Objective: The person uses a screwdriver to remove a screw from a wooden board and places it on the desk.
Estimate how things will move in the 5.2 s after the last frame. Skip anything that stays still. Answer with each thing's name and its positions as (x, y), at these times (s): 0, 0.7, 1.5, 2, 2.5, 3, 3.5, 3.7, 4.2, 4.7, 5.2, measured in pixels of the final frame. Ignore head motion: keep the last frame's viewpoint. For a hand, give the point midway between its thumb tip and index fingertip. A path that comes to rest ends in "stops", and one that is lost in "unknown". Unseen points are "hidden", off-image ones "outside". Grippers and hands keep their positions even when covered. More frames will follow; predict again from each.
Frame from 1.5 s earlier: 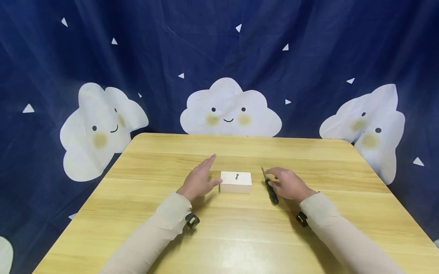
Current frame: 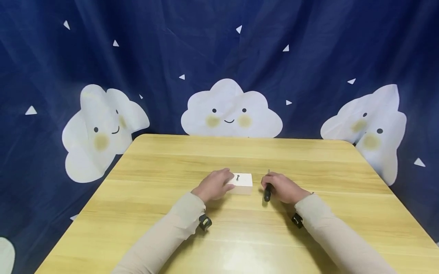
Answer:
black-handled screwdriver: (268, 188) (272, 169) (274, 157) (273, 155) (268, 153) (263, 153) (257, 156) (256, 156) (250, 155) stops
right hand: (264, 190) (269, 169) (278, 150) (277, 147) (273, 144) (269, 145) (262, 147) (259, 147) (250, 147) stops

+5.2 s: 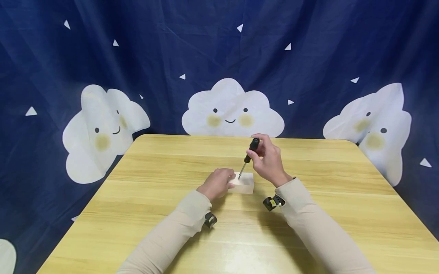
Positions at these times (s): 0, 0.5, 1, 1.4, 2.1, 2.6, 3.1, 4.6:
right hand: (249, 144) (247, 142) (247, 141) (247, 140) (244, 141) (240, 140) stops

